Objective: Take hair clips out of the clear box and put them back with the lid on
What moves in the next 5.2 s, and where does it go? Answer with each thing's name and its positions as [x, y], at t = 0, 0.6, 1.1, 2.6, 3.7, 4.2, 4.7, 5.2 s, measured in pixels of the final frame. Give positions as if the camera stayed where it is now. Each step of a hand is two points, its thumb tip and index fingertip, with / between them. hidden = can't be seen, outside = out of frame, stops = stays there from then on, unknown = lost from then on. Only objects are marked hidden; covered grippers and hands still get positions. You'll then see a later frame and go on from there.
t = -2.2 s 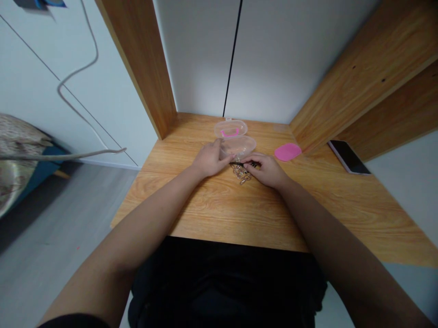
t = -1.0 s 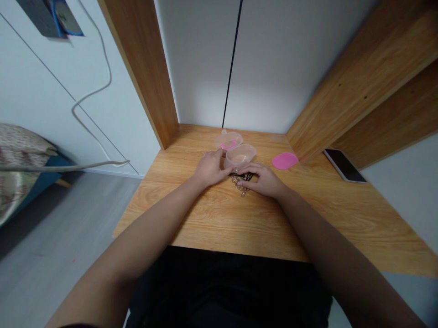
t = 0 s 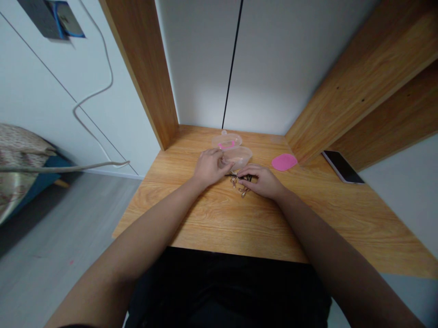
black hair clips: [246, 178] [247, 177] [247, 179] [244, 167] [250, 169] [251, 169] [252, 172] [251, 174]
right hand: [240, 182]/[236, 178] [244, 175]/[237, 175] [238, 184]/[235, 176] [251, 168]/[240, 162] [247, 171]/[240, 169] [246, 171]/[242, 169] [249, 171]/[239, 171] [242, 176]/[236, 169]

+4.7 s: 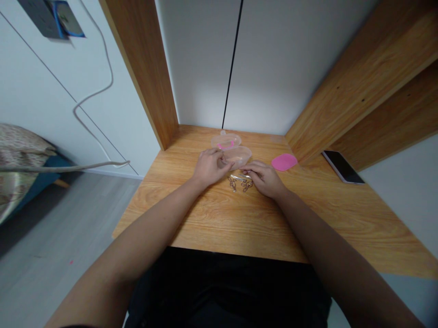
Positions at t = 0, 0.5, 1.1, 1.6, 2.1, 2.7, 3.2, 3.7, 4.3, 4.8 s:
black hair clips: [252, 172] [251, 174] [247, 178] [249, 177] [249, 176] [245, 182] [242, 184] [244, 182] [253, 170] [252, 171]
gold hair clips: [241, 181] [241, 181] [241, 181] [241, 181] [241, 181] [235, 183] [235, 177] [233, 177] [243, 179] [243, 179]
right hand: [249, 171]/[239, 171] [242, 176]/[236, 169] [240, 179]/[232, 177] [241, 179]/[235, 175] [243, 177]/[234, 174] [237, 183]/[231, 182] [237, 184]/[228, 182] [240, 181]/[231, 182] [248, 170]/[244, 168] [248, 171]/[242, 171]

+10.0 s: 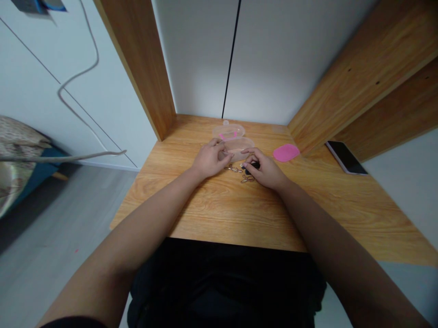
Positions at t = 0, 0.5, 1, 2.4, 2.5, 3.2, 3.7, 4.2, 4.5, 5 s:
right hand: [245, 165]/[242, 154] [245, 166]/[242, 155] [246, 162]/[242, 157] [245, 166]/[247, 165] [246, 166]/[249, 166] [241, 170]/[250, 173] [240, 172]/[248, 174] stops

